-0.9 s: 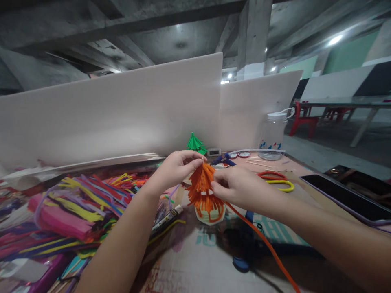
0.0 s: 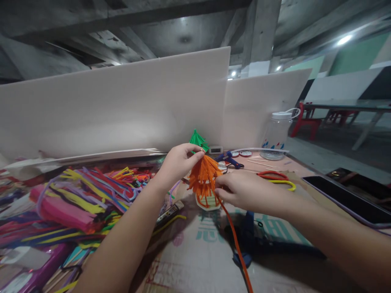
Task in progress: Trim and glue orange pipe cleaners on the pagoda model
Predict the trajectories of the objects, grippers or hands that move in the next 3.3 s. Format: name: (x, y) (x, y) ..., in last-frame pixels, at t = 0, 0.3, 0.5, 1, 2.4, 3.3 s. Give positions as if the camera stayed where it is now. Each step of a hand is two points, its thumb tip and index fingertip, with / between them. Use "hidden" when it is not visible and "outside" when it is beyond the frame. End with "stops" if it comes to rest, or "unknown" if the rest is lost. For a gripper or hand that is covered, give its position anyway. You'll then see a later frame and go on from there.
long orange pipe cleaner: (236, 240) (248, 242) (253, 246) (266, 247) (267, 245) (254, 250)
right hand: (217, 188)/(224, 197) (214, 188)/(223, 194) (219, 187)/(220, 192) (224, 185)/(224, 191) (221, 188)/(223, 193) (228, 166)/(235, 173)

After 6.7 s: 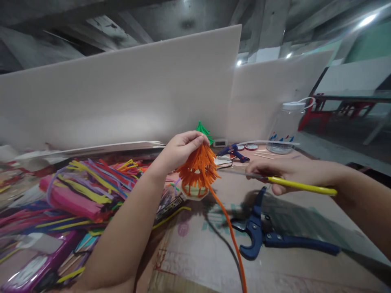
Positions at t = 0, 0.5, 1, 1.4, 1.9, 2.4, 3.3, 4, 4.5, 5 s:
orange pipe cleaner pagoda: (198, 169) (208, 177) (208, 179) (209, 178) (208, 177) (205, 169) (209, 172) stops
long orange pipe cleaner: (233, 234) (239, 241) (240, 242) (240, 242) (239, 239) (219, 250) stops
scissors with red and yellow handles: hidden (259, 188) (260, 187) (258, 187) (255, 185) (261, 159) hidden (273, 175) stops
left hand: (206, 138)/(208, 146) (219, 145)/(221, 154) (218, 146)/(219, 154) (219, 146)/(220, 155) (216, 143)/(218, 152) (207, 138)/(208, 144) (213, 143)/(216, 147) (213, 143)/(216, 148) (217, 153)/(217, 149) (215, 148)/(217, 148)

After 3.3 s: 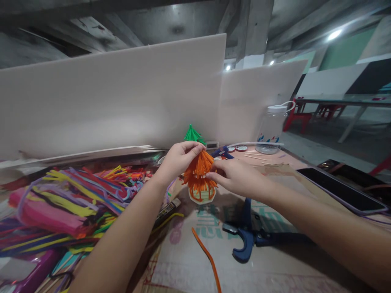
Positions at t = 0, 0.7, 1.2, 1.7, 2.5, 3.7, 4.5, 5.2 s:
scissors with red and yellow handles: hidden (260, 175) (260, 175) (260, 175) (260, 175) hidden (248, 149) (246, 152)
left hand: (203, 146)/(206, 150) (203, 145)/(206, 150) (207, 155)/(207, 151) (204, 151)/(207, 150) (200, 144)/(204, 148) (190, 142)/(191, 138) (192, 143)/(190, 140) (196, 142)/(197, 140)
right hand: (207, 172)/(214, 177) (211, 171)/(214, 179) (209, 173)/(214, 176) (215, 165)/(209, 167) (226, 159)/(225, 162) unknown

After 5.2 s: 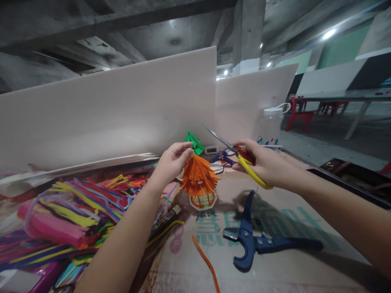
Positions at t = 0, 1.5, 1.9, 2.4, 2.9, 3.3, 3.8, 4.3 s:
orange pipe cleaner pagoda: (199, 181) (193, 173) (192, 171) (192, 175) (193, 167) (188, 155) (194, 158) (193, 157)
scissors with red and yellow handles: (241, 157) (236, 162) (244, 159) (241, 162) (239, 163) (233, 170) stops
left hand: (193, 150)/(194, 147) (182, 138)/(186, 144) (167, 137)/(172, 141) (181, 138)/(184, 143) (180, 137)/(184, 141) (162, 129)/(168, 128) (172, 131)/(177, 132) (168, 130)/(174, 131)
right hand: (229, 167)/(230, 149) (232, 166)/(228, 154) (231, 167)/(230, 151) (230, 169)/(230, 161) (225, 169)/(226, 157) (223, 179)/(223, 161) (221, 182)/(221, 160) (221, 182)/(220, 159)

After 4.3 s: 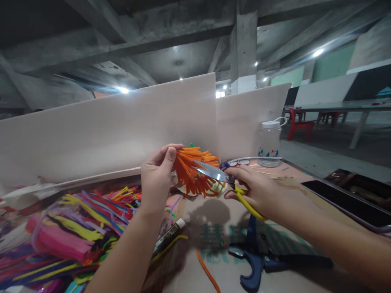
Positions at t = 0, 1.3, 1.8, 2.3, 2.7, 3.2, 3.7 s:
orange pipe cleaner pagoda: (197, 171) (195, 185) stops
scissors with red and yellow handles: (233, 182) (240, 201) stops
smartphone in a purple case: (346, 203) (317, 191) (304, 198) (292, 204) (296, 209) stops
left hand: (175, 146)/(180, 147) (189, 155)/(187, 157) (186, 153)/(186, 157) (187, 155)/(186, 157) (189, 158)/(185, 157) unknown
right hand: (224, 194)/(222, 172) (308, 198)/(298, 179) unknown

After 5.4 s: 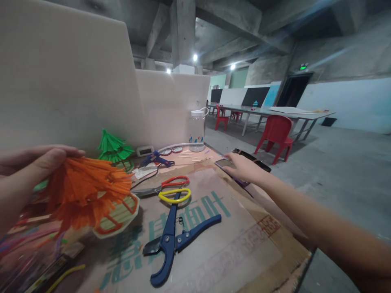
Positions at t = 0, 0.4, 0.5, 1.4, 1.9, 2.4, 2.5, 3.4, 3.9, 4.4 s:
orange pipe cleaner pagoda: hidden (93, 197) (92, 193) (98, 205) (92, 191) (82, 183) (80, 182) (75, 182) stops
scissors with red and yellow handles: (164, 190) (164, 190) (164, 190) (158, 168) (145, 163) (150, 164) (149, 165) (148, 167) (154, 158) (152, 162)
right hand: (222, 168)/(222, 158) (163, 194)/(158, 189) (165, 190)/(157, 186) (148, 178)/(152, 164) (145, 171)/(145, 149) (154, 171)/(143, 156) (155, 172)/(143, 157) (161, 166)/(145, 156) (147, 171)/(149, 151) (148, 173)/(148, 154)

